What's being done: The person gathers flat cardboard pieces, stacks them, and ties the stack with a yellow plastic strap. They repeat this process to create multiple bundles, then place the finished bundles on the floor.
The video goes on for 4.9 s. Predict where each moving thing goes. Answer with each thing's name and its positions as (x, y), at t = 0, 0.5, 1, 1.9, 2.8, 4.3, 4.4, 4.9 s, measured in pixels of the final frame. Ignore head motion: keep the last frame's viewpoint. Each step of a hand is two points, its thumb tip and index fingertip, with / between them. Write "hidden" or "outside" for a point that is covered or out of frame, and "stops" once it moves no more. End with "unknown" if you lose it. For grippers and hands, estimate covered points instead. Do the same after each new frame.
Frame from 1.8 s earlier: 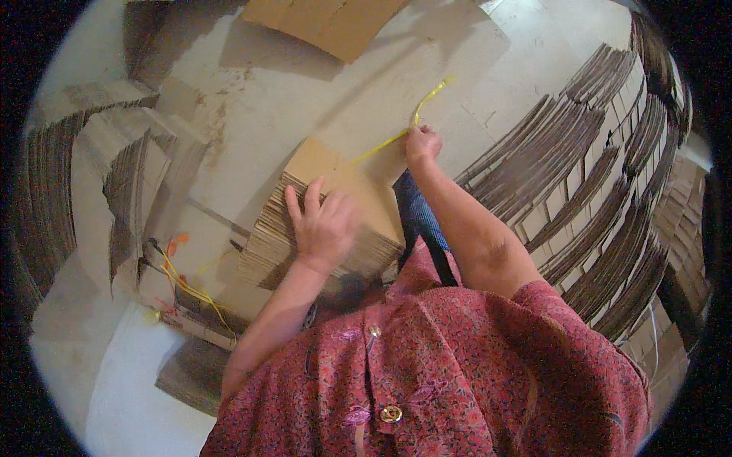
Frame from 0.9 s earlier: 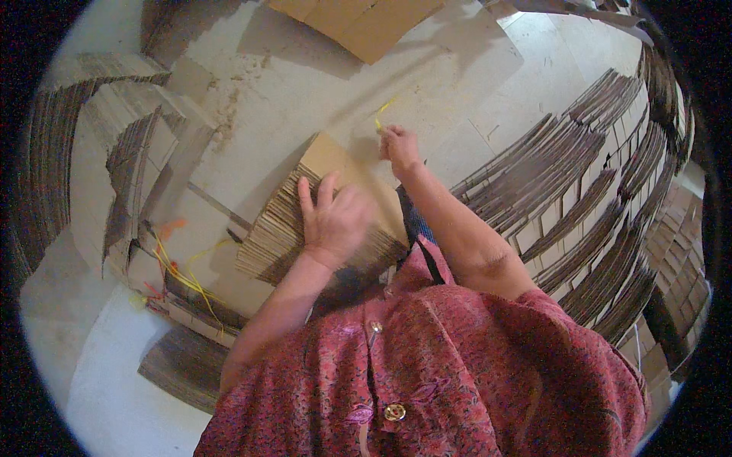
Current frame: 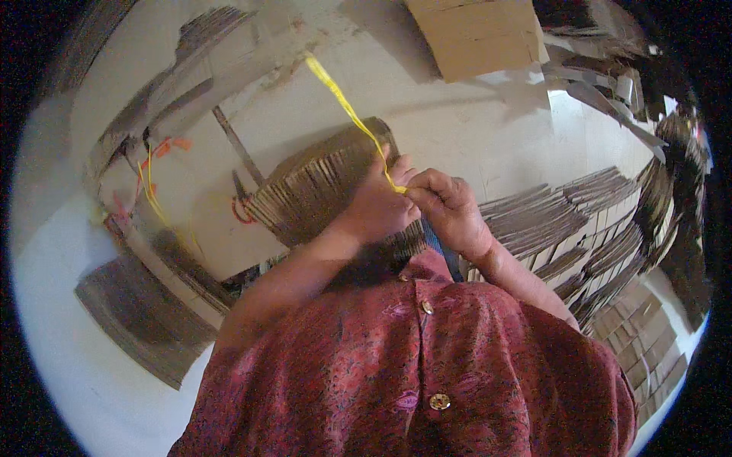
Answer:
stack of flat cardboard pieces: (332, 189) (326, 200) (326, 200) (329, 204) (334, 204) (344, 202) (343, 201) (336, 205)
yellow plastic strap: (389, 177) (336, 216) (319, 235) (313, 226) (331, 202) (300, 217) (298, 212) (297, 219)
left hand: (417, 209)/(420, 191) (310, 244)/(295, 226) (321, 235)/(307, 221) (330, 222)/(321, 207) (323, 209)/(323, 204) (320, 224)/(323, 215) (305, 225)/(303, 221) (319, 232)/(324, 227)
right hand: (413, 194)/(409, 192) (356, 225)/(351, 218) (339, 235)/(328, 231) (322, 223)/(308, 223) (324, 216)/(308, 219) (310, 221)/(297, 222) (309, 220)/(295, 221) (303, 225)/(293, 221)

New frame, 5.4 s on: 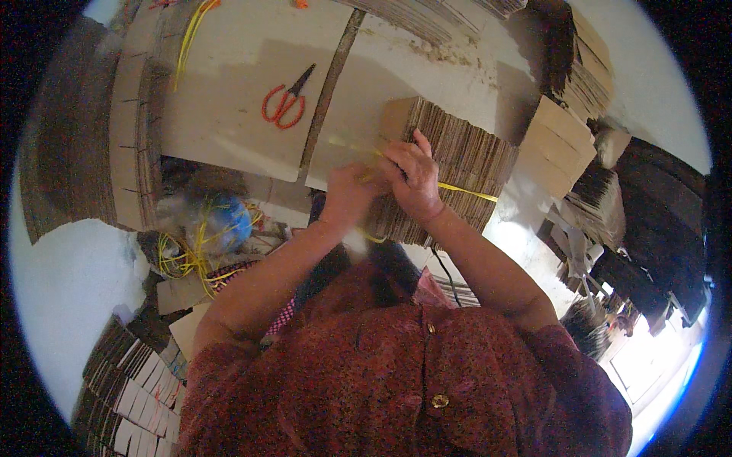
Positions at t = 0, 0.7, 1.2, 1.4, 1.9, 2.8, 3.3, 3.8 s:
yellow plastic strap: (377, 154) (445, 186) (381, 163) (376, 158) (396, 159) (404, 175) (404, 151) (443, 189)
left hand: (387, 183)/(375, 178) (396, 151)/(392, 164) (369, 168)/(374, 159) (366, 161)/(371, 156) (360, 152)/(356, 148) (378, 156)/(370, 159) (388, 149)/(375, 148) (355, 140)/(349, 140)
right hand: (385, 163)/(384, 153) (378, 174)/(375, 167) (379, 178)/(369, 169) (380, 169)/(375, 157) (404, 165)/(405, 160) (424, 160)/(415, 176) (416, 158)/(418, 181) (417, 171)/(418, 192)

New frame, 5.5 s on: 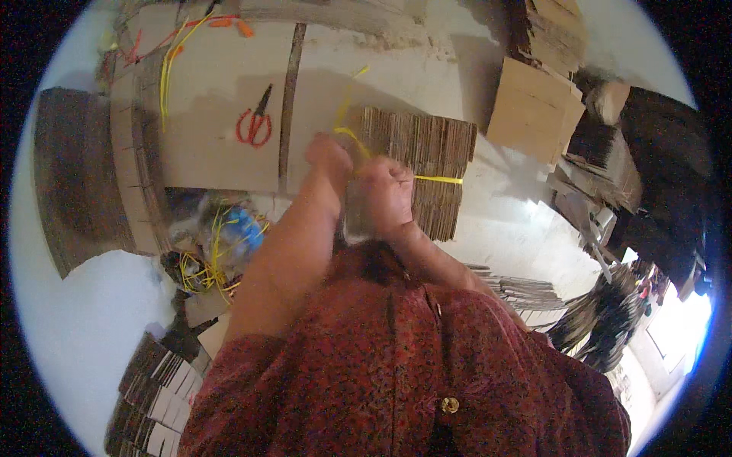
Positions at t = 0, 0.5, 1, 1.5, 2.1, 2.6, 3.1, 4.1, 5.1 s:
yellow plastic strap: (423, 177) (426, 174) (367, 157) (340, 142) (328, 153) (332, 144) (346, 150) (340, 152) (343, 142)
left hand: (337, 134)/(336, 141) (323, 127)/(335, 128) (355, 147)/(353, 148) (353, 144)/(353, 148) (328, 141)/(332, 137) (349, 150)/(349, 147) (353, 154)/(353, 148) (352, 147)/(362, 133) (337, 154)/(329, 131)
right hand: (365, 166)/(363, 179) (367, 163)/(368, 172) (380, 116)/(380, 125) (364, 157)/(359, 142) (358, 155)/(353, 146) (360, 151)/(356, 142) (367, 154)/(366, 136) (364, 158)/(359, 149) (482, 163)/(497, 154)

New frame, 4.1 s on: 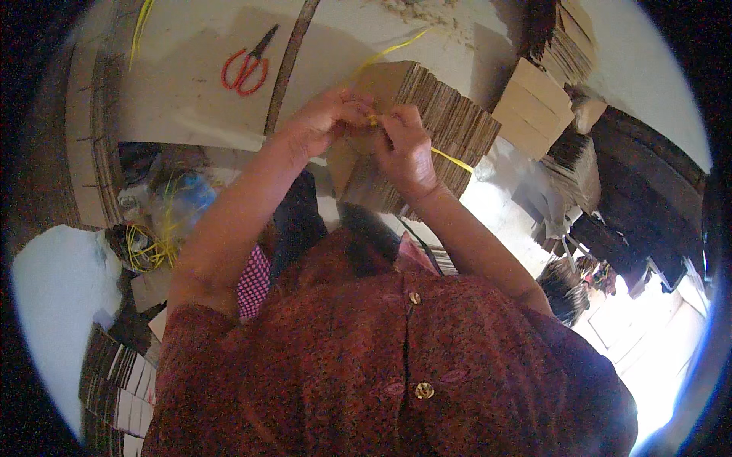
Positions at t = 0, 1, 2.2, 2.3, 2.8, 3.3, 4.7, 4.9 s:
stack of flat cardboard pieces: (417, 139) (409, 145) (428, 94) stops
yellow plastic strap: hidden hidden (222, 271) (221, 269) (320, 254) (338, 186) (403, 108) (422, 125)
left hand: (366, 115)/(374, 101) (339, 120)/(333, 93) (246, 224)/(244, 224) (243, 219)/(242, 219) (292, 278)/(299, 266) (54, 206)/(54, 198) (342, 134)/(344, 123) (366, 146)/(372, 130)
right hand: (381, 130)/(378, 119) (487, 152)/(499, 145) (516, 106)/(516, 98) (512, 106)/(515, 97) (398, 153)/(373, 175) (593, 177)/(579, 167) (430, 144)/(431, 116) (431, 167)/(430, 159)

